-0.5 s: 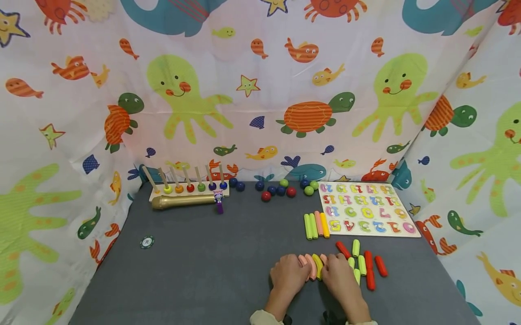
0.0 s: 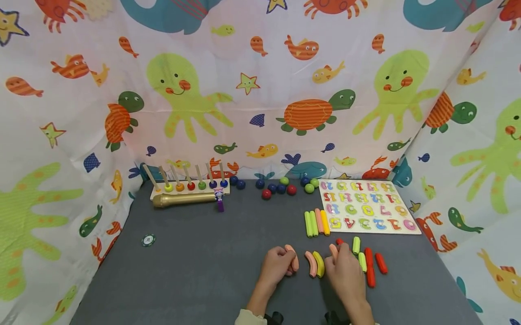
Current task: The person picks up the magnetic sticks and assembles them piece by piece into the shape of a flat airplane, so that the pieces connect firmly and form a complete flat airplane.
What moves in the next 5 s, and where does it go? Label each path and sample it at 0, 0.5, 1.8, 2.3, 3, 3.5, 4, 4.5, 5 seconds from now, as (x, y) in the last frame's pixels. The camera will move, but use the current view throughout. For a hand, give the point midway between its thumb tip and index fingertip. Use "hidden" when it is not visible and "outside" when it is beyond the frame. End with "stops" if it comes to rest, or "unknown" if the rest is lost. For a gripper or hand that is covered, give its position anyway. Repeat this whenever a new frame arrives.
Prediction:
pink curved magnetic stick: (293, 256) (252, 246) (248, 262) (244, 265) (245, 267) (244, 266) (245, 274) (226, 272) (185, 271)
pink curved magnetic stick: (334, 252) (315, 244) (262, 244) (259, 246) (257, 249) (267, 246) (257, 250) (234, 246) (190, 246)
left hand: (295, 256) (261, 248) (254, 256) (250, 258) (251, 259) (250, 258) (251, 260) (230, 256) (188, 258)
right hand: (336, 255) (314, 243) (264, 242) (260, 243) (260, 247) (261, 247) (256, 247) (236, 242) (205, 233)

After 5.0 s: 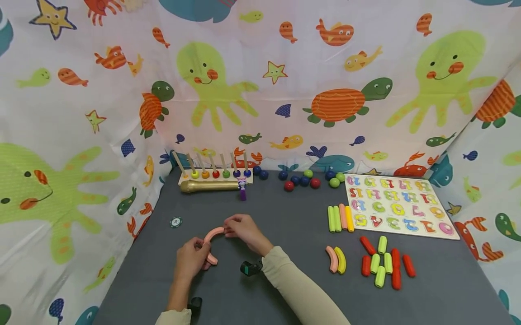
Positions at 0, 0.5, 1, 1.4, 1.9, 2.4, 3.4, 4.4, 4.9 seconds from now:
pink curved magnetic stick: (208, 255) (197, 252) stops
pink curved magnetic stick: (213, 232) (201, 230) stops
short red magnetic stick: (367, 245) (367, 245) (367, 245) (367, 245) (367, 245) (349, 237) (314, 224) (226, 230) (219, 228)
left hand: (212, 243) (199, 241) (199, 239) (202, 231) (208, 229) stops
right hand: (228, 222) (220, 219) (229, 219) (263, 200) (304, 192) (360, 226) (312, 223) (225, 230) (219, 229)

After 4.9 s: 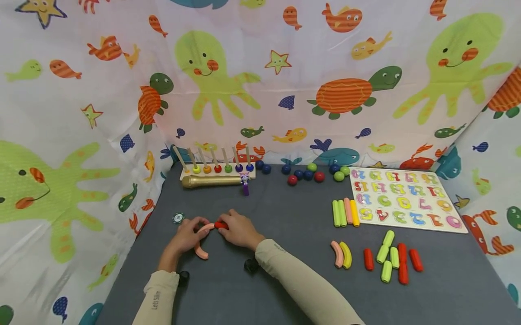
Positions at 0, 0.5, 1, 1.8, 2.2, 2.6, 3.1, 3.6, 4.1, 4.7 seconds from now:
short red magnetic stick: (221, 225) (221, 220) (228, 213) (221, 224) stops
short red magnetic stick: (369, 259) (369, 259) (369, 259) (369, 259) (369, 259) (369, 259) (370, 254) (368, 254) (367, 245) (317, 241)
left hand: (213, 227) (212, 226) (212, 226) (211, 227) (212, 227) (212, 227) (211, 227) (210, 226) (211, 249) (215, 256)
right hand: (221, 225) (223, 222) (230, 212) (226, 225) (254, 222) (314, 231) (366, 253) (366, 255) (364, 246) (316, 238)

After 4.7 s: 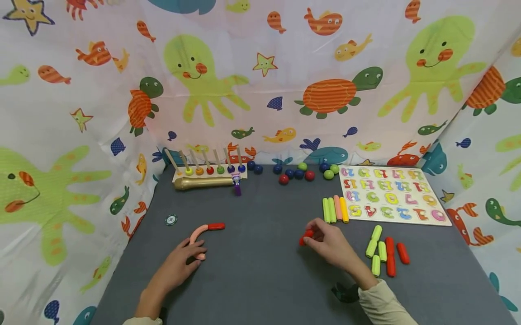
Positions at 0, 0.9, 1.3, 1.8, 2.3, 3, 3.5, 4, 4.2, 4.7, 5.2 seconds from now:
short red magnetic stick: (306, 237) (225, 249) (212, 251) stops
red magnetic ball: (283, 180) (283, 180) (283, 180) (283, 180) (283, 180) (279, 184) (275, 187) (246, 201) (240, 208) (228, 217) (230, 220)
left hand: (207, 255) (207, 252) (206, 251) (206, 252) (207, 255) (207, 253) (206, 255) (210, 229) (215, 221) stops
right hand: (305, 234) (227, 247) (217, 248) (217, 248) (229, 233) (273, 186) (271, 186) (249, 195) (242, 201) (229, 212) (243, 206)

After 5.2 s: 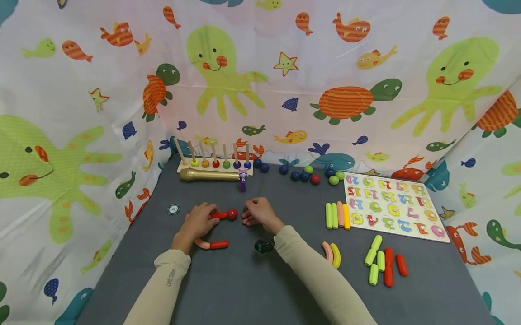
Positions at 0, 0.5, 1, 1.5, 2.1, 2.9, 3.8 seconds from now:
red magnetic ball: (315, 180) (309, 183) (303, 186) (297, 189) (250, 230) (234, 247) (235, 250)
left hand: (222, 217) (221, 218) (221, 218) (218, 214) (225, 246) (226, 249) (228, 252)
right hand: (248, 203) (307, 176) (318, 179) (294, 190) (250, 225) (235, 241) (303, 229)

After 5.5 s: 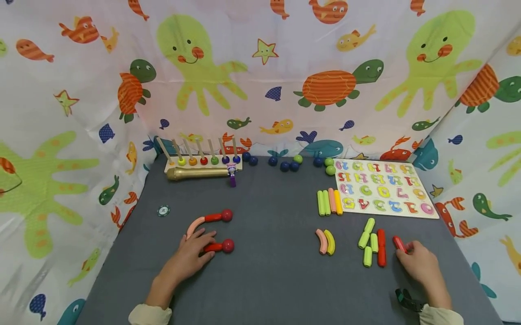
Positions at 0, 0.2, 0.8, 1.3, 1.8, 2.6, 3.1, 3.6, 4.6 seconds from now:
short red magnetic stick: (399, 245) (368, 242) (275, 232) (230, 259) (228, 262) stops
short red magnetic stick: (381, 238) (381, 238) (381, 238) (381, 238) (381, 238) (381, 238) (381, 238) (381, 238) (390, 230)

